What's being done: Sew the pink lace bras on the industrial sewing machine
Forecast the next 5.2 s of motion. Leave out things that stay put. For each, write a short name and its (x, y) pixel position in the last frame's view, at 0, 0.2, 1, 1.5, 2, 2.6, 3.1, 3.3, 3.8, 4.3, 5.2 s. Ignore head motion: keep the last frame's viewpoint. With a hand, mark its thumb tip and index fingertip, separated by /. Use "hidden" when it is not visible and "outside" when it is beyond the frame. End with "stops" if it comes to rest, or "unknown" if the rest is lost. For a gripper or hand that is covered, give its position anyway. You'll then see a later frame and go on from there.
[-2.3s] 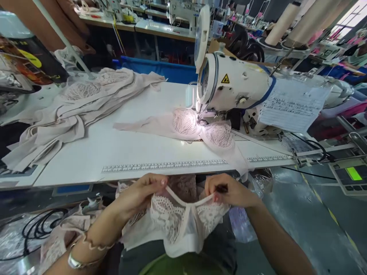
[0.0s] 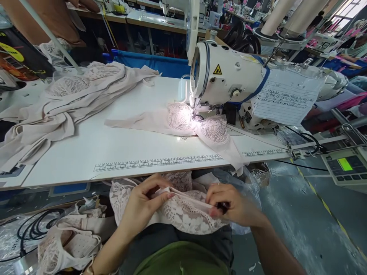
pink lace bra: (186, 212) (184, 207) (185, 198) (185, 202) (186, 198) (189, 209) (202, 209) (204, 209) (209, 208) stops
black thread snips: (222, 206) (233, 199) (217, 184) (232, 184) (229, 182) (252, 186) (226, 194) (228, 191) (230, 189) (241, 181) (211, 181)
left hand: (173, 189)/(172, 192) (166, 188)/(166, 189) (165, 195)/(166, 195) (162, 187)/(162, 188) (161, 184)/(164, 186) (177, 208)/(178, 196) (199, 192)/(196, 204) (200, 191)/(196, 203) (203, 192)/(198, 198) (209, 184)/(208, 190) (208, 185)/(211, 189)
right hand: (205, 208)/(210, 214) (219, 204)/(217, 207) (212, 178)/(203, 178) (218, 184)/(222, 189) (213, 177)/(215, 176) (227, 196)/(232, 198) (206, 196)/(212, 187) (210, 191)/(212, 190) (211, 191)/(217, 188) (228, 174)/(221, 186) (206, 187)/(209, 184)

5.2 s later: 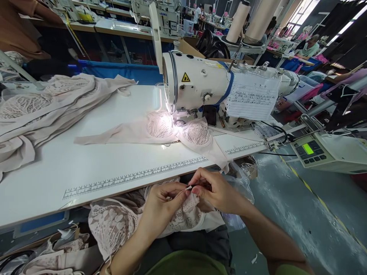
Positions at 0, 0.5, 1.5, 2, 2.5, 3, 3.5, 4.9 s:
pink lace bra: (188, 214) (184, 213) (201, 235) (152, 220) (143, 223) (136, 228) (166, 160) (166, 160)
black thread snips: (194, 186) (216, 184) (266, 201) (194, 193) (200, 193) (207, 195) hidden (188, 134)
left hand: (192, 191)/(195, 193) (186, 185)/(189, 189) outside (127, 213)/(132, 212) (82, 213)/(80, 222) (66, 214)/(73, 222) (106, 174)/(121, 176) (163, 135)/(174, 132)
right hand: (188, 193)/(192, 189) (206, 184)/(205, 190) (250, 216)/(229, 211) (191, 196)/(191, 198) (194, 194)/(194, 195) (200, 198)/(203, 199) (201, 180)/(200, 188) (189, 131)/(178, 130)

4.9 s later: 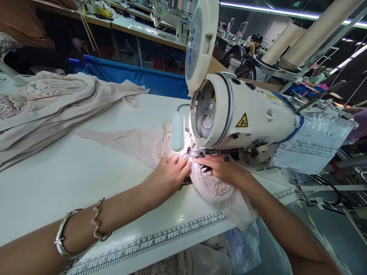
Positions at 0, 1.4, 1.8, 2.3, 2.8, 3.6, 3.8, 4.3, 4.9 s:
pink lace bra: (192, 168) (193, 172) (193, 171) (187, 171) (186, 170) (179, 172) (175, 169) (173, 162) (176, 165)
black thread snips: (205, 169) (202, 164) (202, 171) (200, 171) (199, 172) (204, 177) (204, 176) (206, 176) (209, 179)
left hand: (175, 170)/(189, 165) (190, 180)/(191, 165) (189, 177)/(191, 163) (177, 165)/(189, 160) (182, 162)/(189, 163) (185, 166)/(189, 167) (183, 162)/(184, 164) (179, 185)/(175, 184) (182, 173)/(186, 178)
right hand: (207, 165)/(192, 161) (205, 164)/(199, 160) (205, 165)/(192, 164) (207, 165)/(192, 162) (207, 168)/(191, 163) (205, 166)/(193, 171) (204, 166)/(194, 171) (206, 166)/(197, 173) (201, 169)/(194, 172)

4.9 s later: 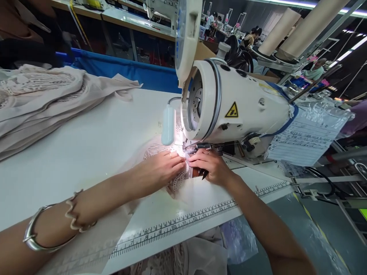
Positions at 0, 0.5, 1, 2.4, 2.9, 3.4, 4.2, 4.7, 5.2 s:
pink lace bra: (169, 160) (172, 157) (166, 155) (158, 149) (151, 141) (150, 137) (148, 130) stops
pink lace bra: (26, 88) (26, 88) (26, 88) (26, 88) (26, 88) (26, 88) hidden hidden outside
black thread snips: (204, 174) (203, 174) (202, 175) (204, 176) (201, 171) (202, 172) (201, 193) outside (183, 222)
left hand: (176, 168)/(181, 173) (177, 166)/(183, 169) (175, 166)/(184, 167) (176, 168)/(190, 166) (172, 156)/(183, 158) unknown
right hand: (195, 164)/(188, 167) (195, 163)/(187, 165) (195, 163)/(189, 169) (194, 165)/(192, 172) (200, 159)/(189, 164) (208, 166)/(194, 171) (209, 190)/(193, 187) outside (157, 232)/(177, 225)

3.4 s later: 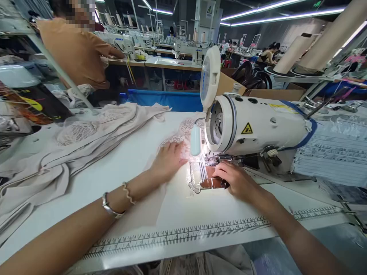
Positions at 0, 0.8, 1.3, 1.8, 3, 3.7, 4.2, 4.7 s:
pink lace bra: (95, 126) (81, 130) (168, 257) (188, 232) (192, 212) (181, 208) (199, 214) (221, 206)
black thread snips: (224, 183) (225, 204) (219, 267) (209, 224) hidden (189, 221) (210, 215) (217, 170)
right hand: (230, 178)/(217, 182) (233, 201)/(216, 197) outside (189, 227)/(203, 226) (192, 207)/(197, 217) (185, 225)/(187, 223) (210, 221)/(208, 222) (217, 172)/(213, 168)

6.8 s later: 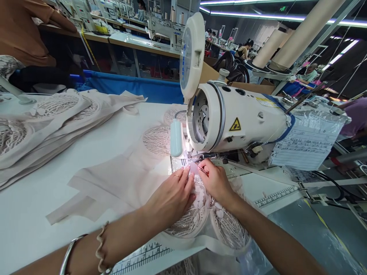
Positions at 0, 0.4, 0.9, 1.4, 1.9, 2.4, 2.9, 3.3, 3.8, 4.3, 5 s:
pink lace bra: (206, 208) (207, 208) (207, 208) (207, 208) (207, 209) (207, 208) (206, 208) (198, 199) (194, 202) (198, 194) (193, 185)
black thread snips: (203, 170) (200, 174) (201, 173) (197, 177) (195, 180) (194, 178) (198, 179) (194, 173) (207, 201) (205, 185) (201, 178)
left hand: (196, 192)/(194, 173) (196, 193)/(194, 172) (194, 191)/(192, 176) (195, 192)/(193, 173) (195, 191)/(194, 169) (195, 189)/(192, 166) (184, 194)/(194, 182) (179, 175)/(188, 180) (189, 192)/(193, 187) (192, 193)/(195, 187) (194, 195)/(188, 181)
right hand: (199, 169)/(199, 172) (201, 173)/(199, 175) (201, 172)/(200, 174) (201, 173)/(193, 167) (201, 175)/(191, 164) (202, 175)/(191, 166) (205, 176)/(192, 170) (202, 170)/(191, 169) (206, 195)/(206, 200) (214, 184)/(194, 167) (208, 174)/(192, 165)

